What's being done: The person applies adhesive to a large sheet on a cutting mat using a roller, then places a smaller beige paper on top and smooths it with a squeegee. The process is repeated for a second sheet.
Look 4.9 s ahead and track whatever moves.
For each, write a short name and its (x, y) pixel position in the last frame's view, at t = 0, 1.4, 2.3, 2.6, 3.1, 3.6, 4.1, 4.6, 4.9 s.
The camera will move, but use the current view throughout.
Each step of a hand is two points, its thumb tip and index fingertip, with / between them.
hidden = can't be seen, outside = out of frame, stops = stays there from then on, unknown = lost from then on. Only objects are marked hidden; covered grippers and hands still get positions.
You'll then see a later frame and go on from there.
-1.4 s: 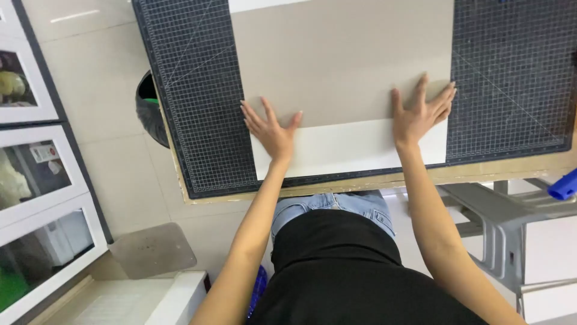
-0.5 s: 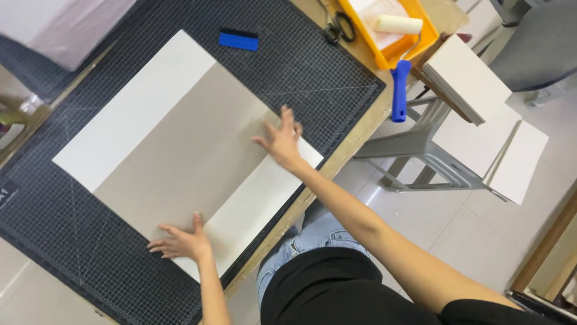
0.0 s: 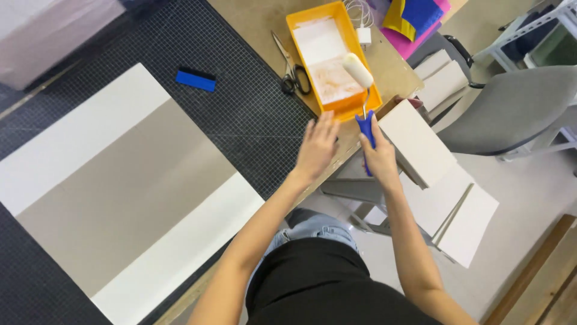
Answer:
paint roller with blue handle: (365, 115) (366, 103) (367, 96) (358, 68) (357, 91) (359, 56) (307, 139) (133, 235) (106, 198)
left hand: (339, 143)/(341, 120) (341, 130)/(344, 122) (341, 126)/(344, 120) (341, 126)/(344, 120) (344, 127)/(344, 118) (346, 125)/(347, 123) (227, 202)/(211, 190) (232, 210)/(221, 194) (231, 211)/(222, 194)
right hand: (361, 137)/(369, 117) (376, 118)/(365, 105) (398, 106)/(383, 97) (385, 73)/(377, 75) (388, 95)/(383, 108) (390, 79)/(375, 59) (312, 180)/(311, 174) (148, 260)/(140, 238) (121, 219)/(111, 201)

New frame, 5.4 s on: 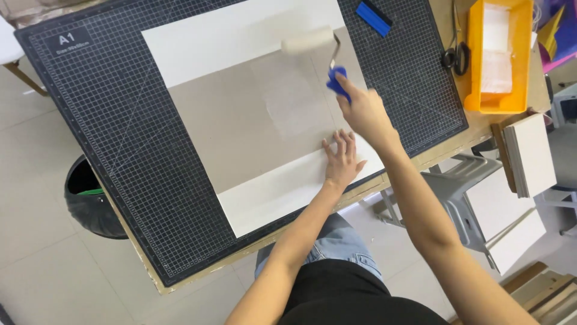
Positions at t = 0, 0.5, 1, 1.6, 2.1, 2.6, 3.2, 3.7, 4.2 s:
paint roller with blue handle: (334, 70) (344, 71) (356, 55) (377, 83) (394, 133) (393, 142) (375, 163) (367, 131) (344, 123)
left hand: (365, 162)/(351, 135) (365, 161)/(351, 137) (366, 160)/(351, 134) (365, 160)/(352, 135) (326, 106)/(331, 92) (322, 83)/(321, 81) (317, 84)/(321, 82) (304, 94)/(319, 76) (258, 177)/(266, 161)
right hand: (337, 98)/(334, 76) (344, 96)/(342, 78) (359, 79)/(357, 61) (382, 104)/(377, 89) (404, 159)/(398, 138) (401, 171)/(395, 147) (382, 192)/(378, 168) (374, 156)/(367, 136) (350, 156)/(344, 134)

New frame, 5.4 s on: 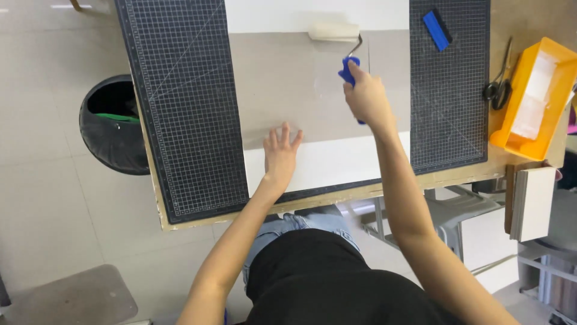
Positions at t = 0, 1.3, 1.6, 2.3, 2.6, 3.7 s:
paint roller with blue handle: (349, 60) (291, 59) (292, 116) (267, 104) (253, 65) (265, 149)
left hand: (289, 150)/(300, 134) (290, 156)/(300, 135) (290, 157)/(299, 141) (288, 158)/(296, 142) (288, 158)/(295, 141) (199, 125)/(214, 111)
right hand: (348, 84)/(348, 65) (291, 89)/(289, 67) (291, 145)/(290, 123) (260, 134)/(264, 112) (252, 97)/(251, 69) (263, 184)/(264, 155)

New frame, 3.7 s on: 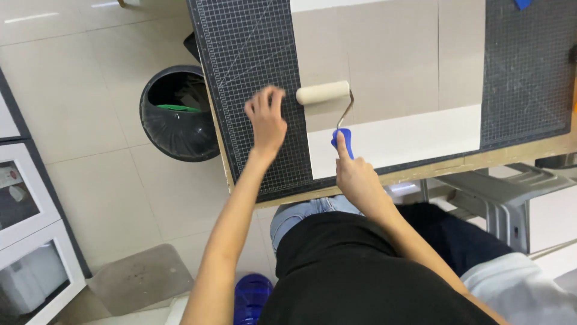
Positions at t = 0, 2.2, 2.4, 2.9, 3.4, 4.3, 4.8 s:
paint roller with blue handle: (340, 129) (395, 95) (453, 78) (401, 94) (491, 80) (476, 64) (483, 30)
right hand: (339, 163)/(339, 135) (415, 103)/(402, 99) (460, 119)/(454, 110) (424, 100)/(416, 91) (508, 105)/(499, 83) (475, 87)/(469, 69) (482, 58)/(481, 38)

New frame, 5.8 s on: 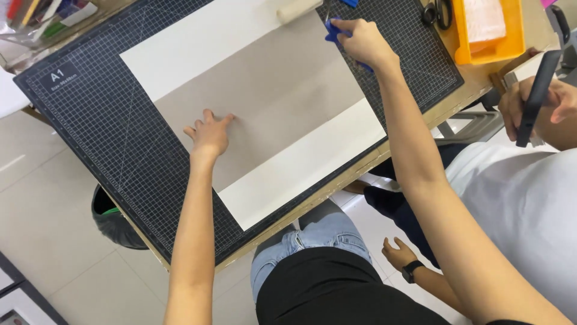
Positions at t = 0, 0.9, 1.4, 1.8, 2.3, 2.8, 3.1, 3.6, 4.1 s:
paint roller with blue handle: (328, 25) (351, 142) (276, 199) (195, 133) (218, 218) (463, 82) (498, 57) (485, 48) (485, 48)
left hand: (207, 135)/(234, 117) (214, 142)/(231, 119) (206, 143)/(230, 119) (218, 198)/(222, 181) (217, 203)/(223, 187) (218, 203)/(227, 184) (220, 201)/(232, 181) (280, 153)/(289, 136) (279, 155)/(287, 140)
right hand: (345, 38)/(332, 26) (370, 146)/(364, 129) (316, 191)/(308, 168) (243, 114)/(233, 101) (267, 204)/(260, 182) (439, 102)/(470, 79) (482, 67)/(492, 52) (357, 62)/(355, 59) (352, 55)/(350, 56)

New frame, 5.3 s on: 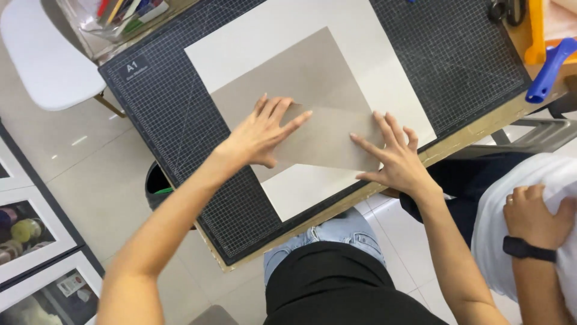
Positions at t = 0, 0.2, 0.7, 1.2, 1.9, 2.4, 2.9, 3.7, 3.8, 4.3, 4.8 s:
narrow beige paper panel: (329, 140) (344, 115) (378, 49) (375, 47) (378, 67) (377, 69) (372, 61) stops
wide beige paper panel: (305, 81) (305, 81) (305, 81) (305, 81) (305, 81) (305, 81) (305, 81) (312, 92) (312, 92) (310, 98) (315, 100)
left hand: (269, 165)/(306, 113) (275, 128)/(328, 91) (329, 81)/(329, 42) (330, 84)/(332, 36) (329, 84)/(330, 41) (328, 84)/(330, 42) (318, 69)/(314, 49) (254, 26)/(265, 51) (247, 22)/(265, 46) outside/(298, 24) (304, 23)/(303, 37)
right hand: (355, 178)/(354, 138) (368, 161)/(375, 116) (375, 109)/(399, 79) (374, 108)/(395, 77) (377, 104)/(390, 84) (378, 104)/(389, 89) (387, 114)/(392, 92) (328, 164)/(332, 141) (329, 161)/(339, 139) (360, 134)/(345, 155) (358, 120)/(347, 141)

